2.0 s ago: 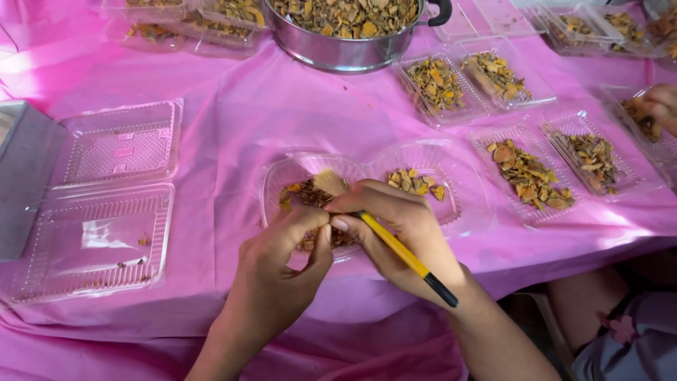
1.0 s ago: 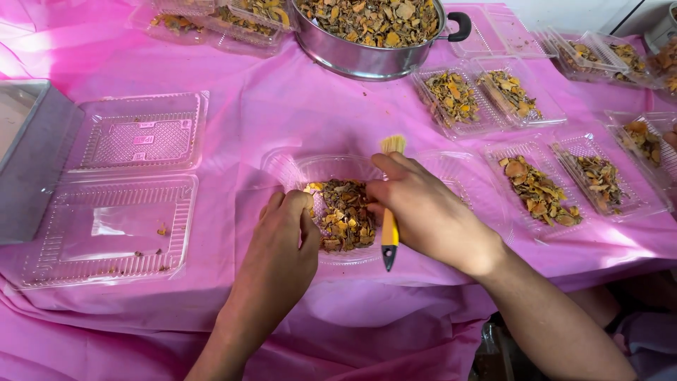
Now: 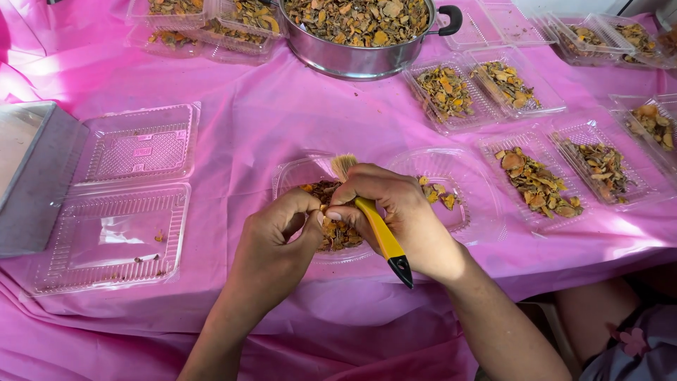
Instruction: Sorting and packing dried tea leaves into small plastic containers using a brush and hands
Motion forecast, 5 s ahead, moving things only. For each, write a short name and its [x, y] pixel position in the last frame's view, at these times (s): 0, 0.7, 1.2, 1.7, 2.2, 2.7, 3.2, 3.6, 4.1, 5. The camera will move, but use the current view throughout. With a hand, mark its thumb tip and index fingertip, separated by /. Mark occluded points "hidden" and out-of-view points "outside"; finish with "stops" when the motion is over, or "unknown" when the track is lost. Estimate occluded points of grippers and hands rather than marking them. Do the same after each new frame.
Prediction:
yellow-handled brush: [373, 222] [403, 266] [392, 291] [387, 260] [401, 219] [390, 221] [425, 248] [405, 255] [399, 244] [387, 213]
dried orange slice: [323, 210] [312, 204] [312, 197] [312, 205] [338, 204] [336, 218] [322, 208] [312, 203] [338, 224] hidden
left hand: [316, 221]/[322, 227] [312, 214]/[307, 232] [308, 203]/[312, 218] [306, 209]/[318, 216] [316, 217]/[324, 220] [330, 228]/[325, 247] [312, 235]/[309, 237] [308, 224]/[307, 237] [334, 247]/[334, 242] [283, 209]/[276, 179]
right hand: [333, 208]/[338, 217] [366, 243]/[372, 218] [358, 254]/[354, 245] [347, 242]/[350, 218] [365, 198]/[356, 205] [345, 208]/[346, 214] [381, 221]/[376, 204] [365, 225]/[373, 202] [355, 224]/[347, 204] [351, 208]/[340, 202]

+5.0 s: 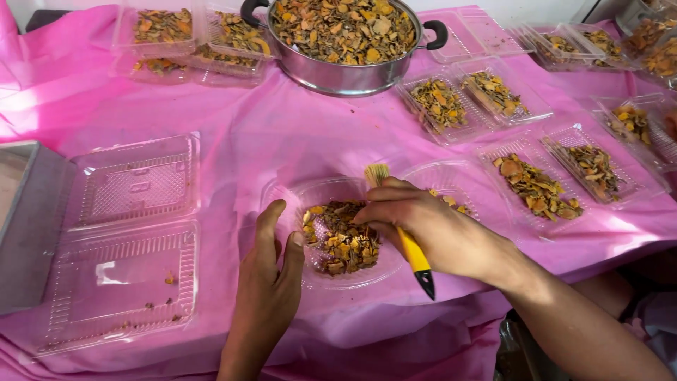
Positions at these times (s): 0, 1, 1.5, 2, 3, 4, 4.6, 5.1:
yellow-handled brush: [403, 233] [338, 219] [406, 245] [437, 257] [453, 274] [402, 265] [418, 265] [429, 297]
dried yellow slice: hidden hidden [356, 230] [374, 240] [350, 233] [354, 249] [359, 254] [340, 246]
left hand: [296, 236]/[283, 204] [297, 244]/[292, 215] [309, 240]/[308, 218] [359, 241]/[366, 252] [342, 240]/[343, 256] [346, 250]/[352, 268] [353, 273]/[358, 276] [341, 256]/[339, 272]
right hand: [367, 230]/[353, 225] [346, 218]/[325, 218] [367, 229]/[365, 228] [401, 243]/[389, 236] [420, 247]/[427, 234] [369, 250]/[364, 238] [380, 257]/[369, 232] [392, 286]/[384, 256]

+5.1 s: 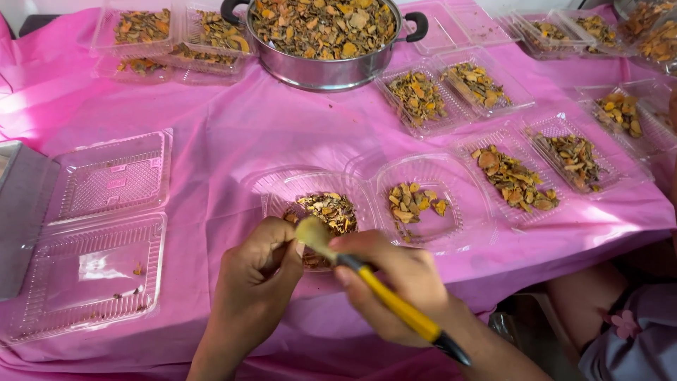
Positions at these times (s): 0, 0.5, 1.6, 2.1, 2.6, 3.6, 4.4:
yellow-handled brush: [379, 288] [381, 272] [410, 213] [365, 239] [353, 226] [357, 264] [339, 266]
left hand: [302, 248]/[298, 264] [292, 239]/[299, 249] [280, 223]/[291, 215] [283, 235]/[294, 231] [295, 243]/[303, 241] [277, 238]/[276, 253] [273, 232]/[279, 241]
right hand: [343, 277]/[336, 248] [346, 252]/[344, 228] [415, 232]/[360, 196] [348, 244]/[330, 240] [322, 226]/[317, 220] [326, 236]/[319, 192] [318, 245]/[302, 237]

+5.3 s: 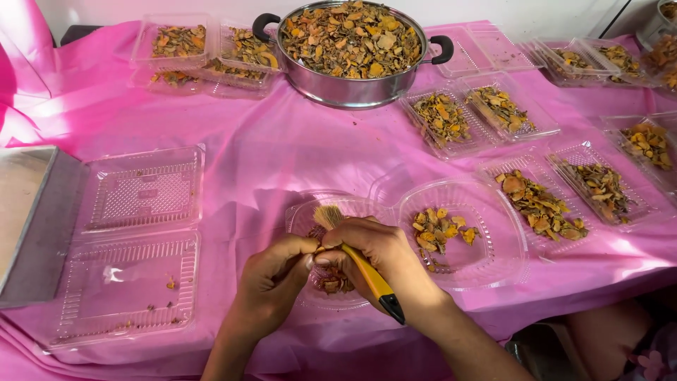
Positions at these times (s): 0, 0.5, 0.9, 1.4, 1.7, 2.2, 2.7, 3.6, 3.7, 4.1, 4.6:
yellow-handled brush: [362, 265] [391, 282] [384, 273] [453, 231] [363, 245] [337, 240] [352, 253] [342, 260] [344, 259] [345, 261] [369, 291]
dried orange flake: [319, 249] [311, 243] [310, 241] [410, 223] hidden hidden hidden hidden hidden hidden hidden
small dried chip: hidden hidden hidden hidden hidden hidden [317, 245] [306, 245] [308, 244] [307, 243] [302, 250]
left hand: [310, 260]/[324, 256] [306, 256]/[311, 259] [304, 251]/[310, 258] [293, 240]/[301, 230] [295, 240]/[305, 230] [298, 241]/[306, 232] [312, 251]/[319, 249] [303, 250]/[311, 257] [303, 252]/[308, 261] [307, 253]/[322, 256] [299, 259]/[295, 268]
right hand: [325, 253]/[325, 252] [361, 266]/[356, 251] [360, 250]/[339, 245] [411, 227]/[415, 215] [336, 239]/[326, 224] [333, 248]/[309, 240] [323, 243]/[326, 260] [313, 243]/[312, 256] [314, 242]/[315, 253] [311, 245]/[313, 255] [344, 274]/[333, 262]

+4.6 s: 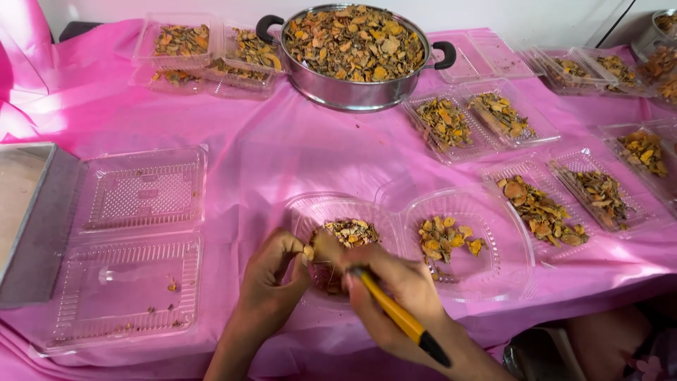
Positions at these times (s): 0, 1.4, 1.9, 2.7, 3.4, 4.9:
yellow-handled brush: [379, 294] [360, 266] [484, 231] [356, 264] [368, 241] [380, 280]
left hand: [304, 261]/[301, 271] [310, 257]/[316, 263] [306, 253]/[317, 249] [306, 249]/[314, 247] [318, 261]/[321, 266] [302, 252]/[304, 261]
right hand: [353, 278]/[343, 265] [328, 254]/[319, 246] [455, 215]/[448, 211] [344, 288]/[330, 288] [349, 238]/[330, 220] [354, 263]/[344, 250]

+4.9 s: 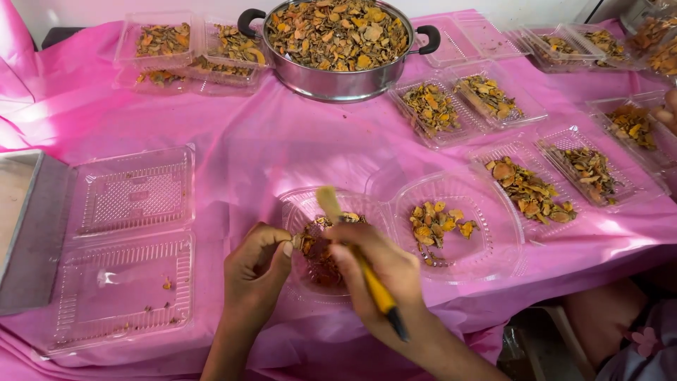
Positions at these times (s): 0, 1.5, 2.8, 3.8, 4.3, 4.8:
yellow-handled brush: [364, 266] [346, 237] [347, 248] [354, 288] [362, 287] [339, 242]
pale dried chip: [296, 240] [314, 248] [310, 245] [298, 238] [299, 238] [306, 238]
left hand: [290, 243]/[293, 253] [308, 255]/[310, 266] [303, 255]/[308, 266] [292, 242]/[298, 261] [290, 242]/[296, 256] [300, 245]/[310, 243]
right hand: [337, 250]/[328, 238] [315, 240]/[317, 249] [313, 249]/[315, 248] [327, 277]/[321, 260] [338, 269]/[335, 250] [312, 237]/[308, 239]

